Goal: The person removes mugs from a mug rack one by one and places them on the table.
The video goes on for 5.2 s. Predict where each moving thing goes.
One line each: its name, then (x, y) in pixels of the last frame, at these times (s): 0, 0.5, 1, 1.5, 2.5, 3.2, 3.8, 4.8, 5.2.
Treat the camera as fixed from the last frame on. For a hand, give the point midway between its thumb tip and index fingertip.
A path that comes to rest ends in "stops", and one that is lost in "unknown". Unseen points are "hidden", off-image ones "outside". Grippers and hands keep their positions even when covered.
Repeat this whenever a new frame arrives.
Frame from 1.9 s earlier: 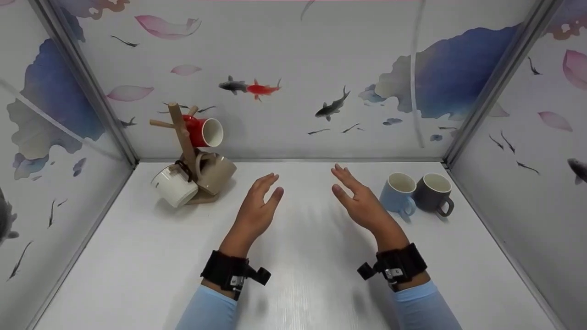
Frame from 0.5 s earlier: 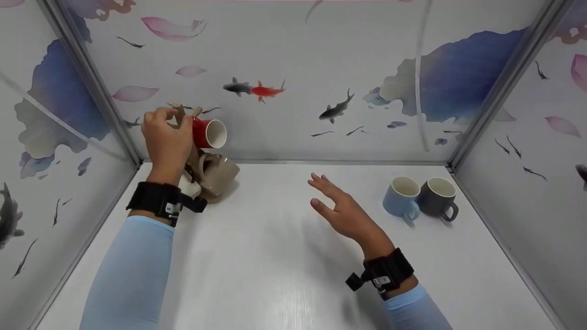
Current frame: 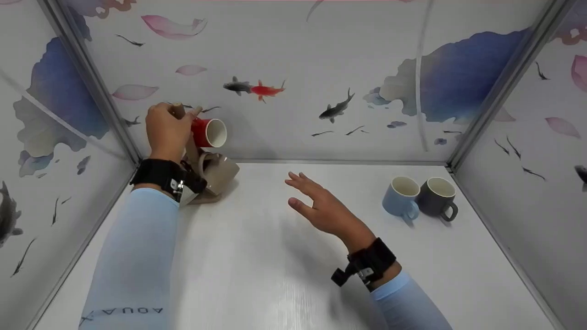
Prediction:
wooden mug rack: (192, 154) (191, 151) (191, 151) (192, 150) (192, 147) (191, 152) (187, 136) (193, 135) (192, 135)
red mug: (208, 133) (208, 133) (208, 133) (209, 135) (212, 148) (211, 149) (204, 151) (196, 155) (199, 155)
right hand: (292, 192) (283, 193) (279, 195) unknown

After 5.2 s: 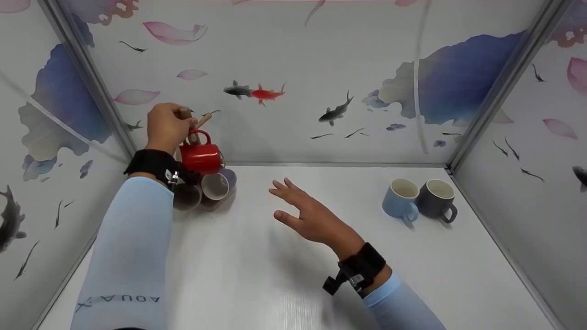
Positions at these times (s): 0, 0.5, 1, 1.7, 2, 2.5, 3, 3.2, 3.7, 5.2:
red mug: (200, 159) (201, 159) (201, 159) (198, 158) (196, 159) (194, 159) (217, 171) (240, 176) (282, 191) (300, 213)
left hand: (201, 122) (191, 116) (186, 144) (192, 157) (190, 155) (190, 155) (221, 164) (248, 170) (295, 190) (309, 209)

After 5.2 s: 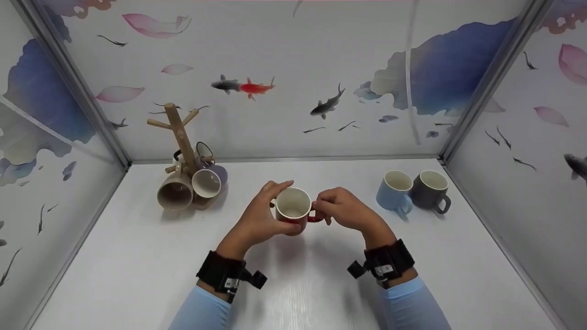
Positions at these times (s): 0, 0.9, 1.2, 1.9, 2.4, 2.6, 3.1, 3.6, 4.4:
red mug: (293, 209) (343, 186) (357, 185) (362, 189) stops
left hand: (303, 205) (305, 203) (314, 210) (319, 216) (319, 217) (319, 217) (320, 218) (317, 216) (313, 214)
right hand: (320, 212) (362, 191) (371, 189) (374, 192) (374, 195) (375, 196) (375, 198) (380, 198) (348, 193)

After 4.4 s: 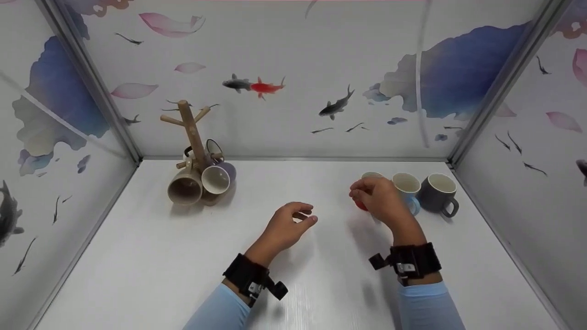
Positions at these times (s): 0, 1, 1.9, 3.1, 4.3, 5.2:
purple mug: (219, 178) (219, 178) (219, 178) (217, 178) (201, 189) (205, 187)
left hand: (320, 213) (269, 177) (193, 113) (197, 109) (194, 111) (188, 113)
right hand: (355, 193) (324, 189) (291, 193) unknown

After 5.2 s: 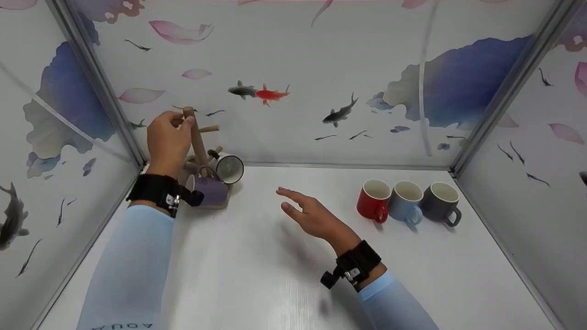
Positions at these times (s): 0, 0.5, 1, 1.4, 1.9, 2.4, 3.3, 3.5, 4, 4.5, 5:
purple mug: (208, 192) (208, 192) (207, 192) (207, 192) (206, 192) (205, 191) (190, 187) (189, 184) (246, 174) (292, 194) (294, 203)
left hand: (194, 119) (189, 169) (197, 187) (202, 190) (204, 189) (202, 188) (188, 183) (191, 180) (251, 171) (299, 192) (300, 202)
right hand: (282, 199) (271, 209) (269, 213) unknown

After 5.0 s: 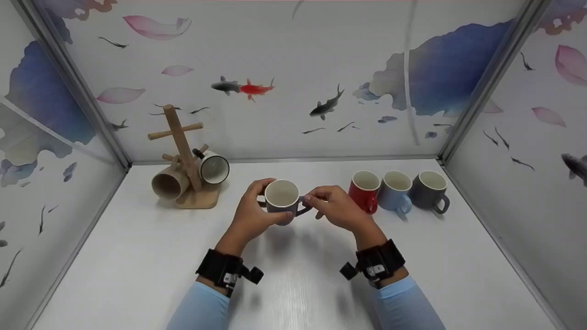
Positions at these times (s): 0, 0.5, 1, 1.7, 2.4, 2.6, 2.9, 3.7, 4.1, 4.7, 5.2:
purple mug: (283, 199) (288, 207) (294, 206) (326, 190) (332, 189) stops
left hand: (289, 197) (296, 205) (295, 200) (307, 210) (318, 219) (318, 220) (318, 221) (318, 222) (317, 222) (307, 210) (276, 192)
right hand: (307, 201) (308, 215) (314, 210) (332, 195) (337, 198) (340, 199) (342, 198) (342, 199) (349, 198) (327, 191) (316, 196)

